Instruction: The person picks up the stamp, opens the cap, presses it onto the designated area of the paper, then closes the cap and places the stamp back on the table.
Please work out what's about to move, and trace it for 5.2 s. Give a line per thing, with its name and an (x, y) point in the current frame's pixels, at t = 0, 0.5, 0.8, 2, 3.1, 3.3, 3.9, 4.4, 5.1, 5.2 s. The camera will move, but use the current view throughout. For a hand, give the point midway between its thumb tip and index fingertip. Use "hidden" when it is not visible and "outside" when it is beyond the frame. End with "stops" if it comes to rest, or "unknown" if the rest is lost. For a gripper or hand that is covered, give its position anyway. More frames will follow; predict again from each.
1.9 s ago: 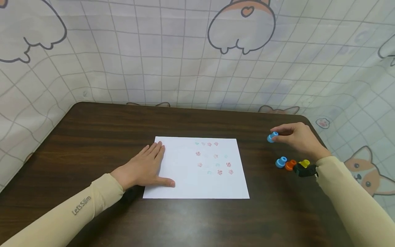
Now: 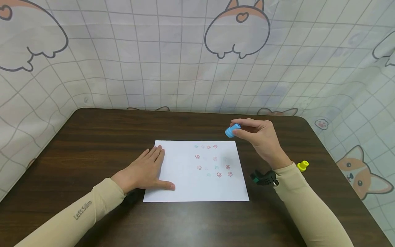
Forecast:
light blue stamp body: (234, 130) (227, 135) (223, 138) (208, 148) stops
light blue stamp cap: (228, 134) (222, 139) (218, 142) (201, 151) stops
right hand: (231, 128) (224, 133) (220, 136) (206, 147) stops

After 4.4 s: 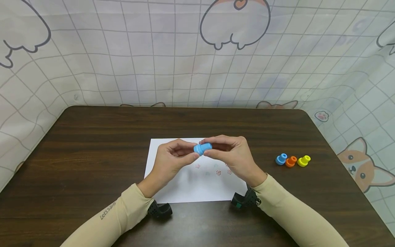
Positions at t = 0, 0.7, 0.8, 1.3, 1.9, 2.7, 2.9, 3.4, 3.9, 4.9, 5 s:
light blue stamp body: (205, 148) (206, 147) (206, 147) (207, 146) (210, 143) (204, 149) (202, 151) (200, 159) (200, 164) (200, 171) (200, 172)
light blue stamp cap: (197, 150) (197, 150) (197, 150) (197, 150) (189, 144) (173, 145) (171, 146) (170, 148) stops
left hand: (198, 150) (198, 150) (198, 150) (197, 149) (189, 144) (173, 145) (172, 146) (171, 148) stops
right hand: (203, 147) (203, 146) (203, 146) (205, 144) (208, 142) (203, 147) (201, 149) (198, 157) (198, 162) (198, 170) (198, 170)

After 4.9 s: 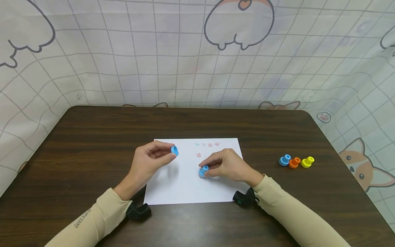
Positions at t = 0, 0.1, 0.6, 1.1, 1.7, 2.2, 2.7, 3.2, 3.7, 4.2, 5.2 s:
light blue stamp body: (204, 172) (204, 172) (203, 172) (203, 173) (203, 173) (202, 172) (203, 171) (203, 167) (210, 156) (220, 148) (225, 151)
light blue stamp cap: (175, 150) (175, 151) (175, 151) (176, 152) (176, 152) (175, 150) (177, 147) (176, 144) (178, 144) (186, 147) (215, 155)
left hand: (175, 151) (175, 151) (176, 151) (176, 152) (177, 152) (176, 150) (178, 147) (176, 145) (178, 145) (187, 147) (214, 155)
right hand: (201, 170) (201, 170) (200, 171) (200, 172) (199, 172) (200, 172) (200, 170) (201, 166) (208, 155) (217, 148) (223, 150)

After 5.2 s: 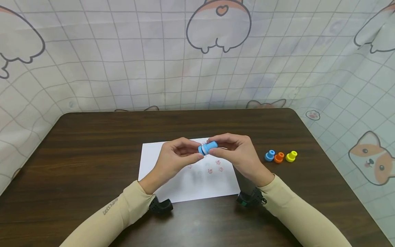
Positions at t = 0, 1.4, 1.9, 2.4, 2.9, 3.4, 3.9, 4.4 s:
light blue stamp body: (210, 146) (209, 147) (209, 147) (207, 147) (214, 141) (230, 136) (239, 139) (246, 145)
light blue stamp cap: (201, 150) (202, 149) (201, 149) (199, 150) (208, 144) (224, 139) (235, 143) (242, 149)
left hand: (201, 151) (202, 151) (201, 151) (199, 151) (184, 145) (170, 147) (164, 160) (164, 167)
right hand: (208, 145) (207, 147) (206, 147) (205, 147) (212, 142) (226, 136) (235, 139) (241, 145)

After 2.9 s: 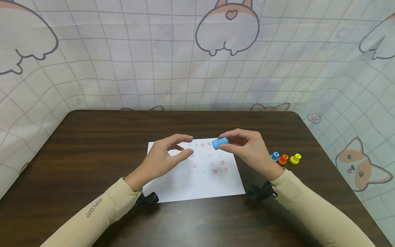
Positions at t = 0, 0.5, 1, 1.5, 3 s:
light blue stamp body: (222, 142) (236, 137) (245, 141) (251, 147) (259, 154)
light blue stamp cap: (215, 145) (230, 140) (241, 144) (248, 150) (257, 158)
left hand: (192, 145) (178, 146) (171, 159) (170, 166) unknown
right hand: (219, 142) (232, 137) (241, 141) (247, 147) (254, 154)

